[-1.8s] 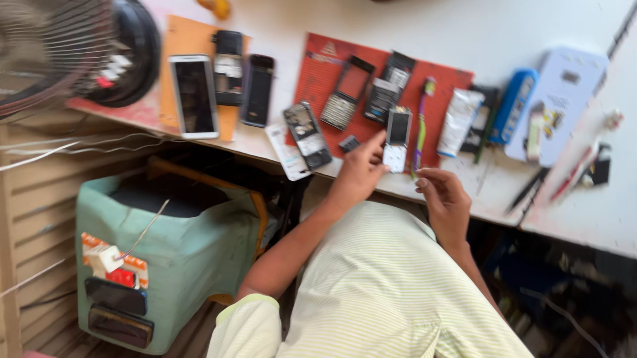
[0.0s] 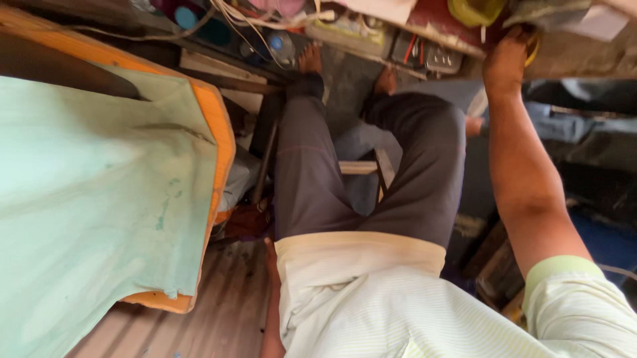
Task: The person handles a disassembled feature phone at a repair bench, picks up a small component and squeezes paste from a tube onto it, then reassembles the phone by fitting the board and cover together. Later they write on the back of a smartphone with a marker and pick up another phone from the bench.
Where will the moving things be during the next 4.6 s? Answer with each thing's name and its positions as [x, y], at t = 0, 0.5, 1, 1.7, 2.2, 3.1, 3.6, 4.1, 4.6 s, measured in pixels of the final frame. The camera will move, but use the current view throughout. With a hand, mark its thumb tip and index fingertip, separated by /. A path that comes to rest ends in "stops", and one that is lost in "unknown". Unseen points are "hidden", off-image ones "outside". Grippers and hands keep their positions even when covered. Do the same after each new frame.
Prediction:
smartphone in yellow-orange case: outside outside outside outside outside outside [461, 167] [476, 171] [481, 191]
black marker pen: hidden hidden hidden [410, 164] hidden hidden [532, 201] [515, 214] [529, 285]
left hand: [263, 230]/[280, 235] [280, 167]/[277, 164] [302, 158]/[291, 146] [389, 192]/[387, 177] [22, 255]/[14, 230] outside [432, 161]/[475, 178] [464, 166]/[488, 187] [482, 179]/[496, 209]

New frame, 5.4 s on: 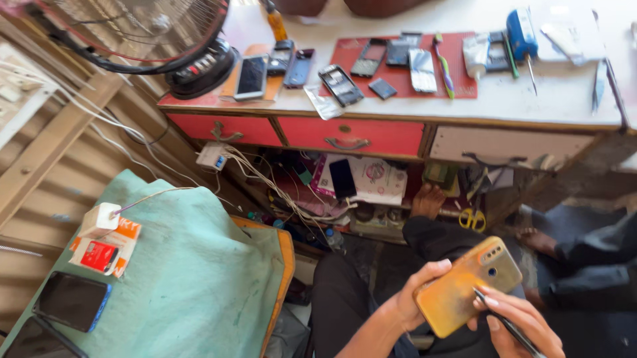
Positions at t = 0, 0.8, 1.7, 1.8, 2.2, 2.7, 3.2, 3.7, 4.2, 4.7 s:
smartphone in yellow-orange case: [469, 286] [468, 300] [469, 302] [469, 302] [470, 303] [472, 300] [472, 300] [474, 301] [473, 301] [468, 301]
black marker pen: [512, 326] outside outside outside outside outside outside outside [544, 356] outside
left hand: [442, 262]/[471, 289] [435, 279]/[464, 305] [435, 283]/[467, 305] [435, 283]/[467, 305] [436, 284]/[470, 305] [437, 282]/[475, 300] [439, 283]/[477, 301] [441, 285]/[477, 301] [440, 284]/[477, 302] [435, 282]/[473, 309]
right hand: [488, 312]/[490, 298] [471, 324]/[474, 318] [473, 323]/[475, 316] [474, 323]/[476, 317] [476, 322]/[478, 315] [480, 319]/[483, 312] [483, 319]/[486, 314] [486, 317]/[489, 312] [493, 318]/[495, 313] [493, 336]/[498, 330]

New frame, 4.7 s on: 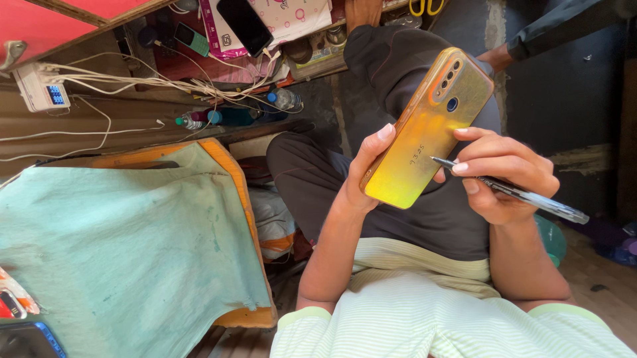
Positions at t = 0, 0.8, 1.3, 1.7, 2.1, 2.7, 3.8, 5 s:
black marker pen: [510, 189] [508, 190] [509, 189] [512, 186] [514, 182] [509, 190] [516, 191] [523, 186]
right hand: [460, 169]/[466, 159] [460, 168]/[462, 159] [461, 167]/[464, 159] [463, 165]/[467, 155] [468, 162]/[473, 151] [459, 171]/[461, 163] [466, 175]/[468, 164] [474, 167]/[474, 156]

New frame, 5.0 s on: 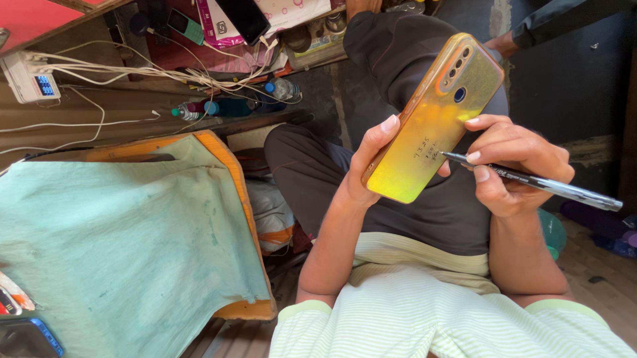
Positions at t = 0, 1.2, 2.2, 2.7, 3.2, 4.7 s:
smartphone in yellow-orange case: [434, 118] [434, 118] [332, 118] outside outside hidden
black marker pen: [530, 180] [534, 177] hidden hidden hidden outside
left hand: [388, 118]/[442, 129] [388, 118]/[443, 132] [298, 145]/[347, 123] outside [57, 331]/[41, 330] [363, 120]/[310, 89]

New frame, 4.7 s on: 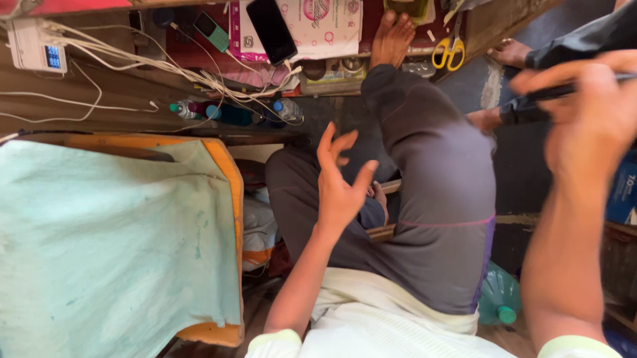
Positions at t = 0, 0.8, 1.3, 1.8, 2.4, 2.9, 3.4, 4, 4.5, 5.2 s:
yellow-handled scissors: [451, 45] [451, 45] [451, 45] [451, 45] [451, 45] [451, 45] [458, 206] [446, 115] [464, 25] [459, 21]
left hand: [374, 170]/[331, 130] [355, 177]/[341, 159] [352, 181]/[342, 160] [384, 178]/[381, 163] [374, 244]/[385, 238] [367, 273]/[371, 263] [382, 265]/[384, 254] [403, 220]/[396, 211] [422, 208]/[413, 203] [430, 219]/[428, 212]
right hand: [544, 90]/[539, 95] [426, 131]/[430, 121] [426, 174]/[420, 171] [443, 220]/[439, 218] [457, 223]/[459, 219] [449, 201]/[482, 192] [444, 201]/[463, 203] [450, 120]/[434, 128] [471, 26]/[467, 25] [383, 137]/[379, 136]

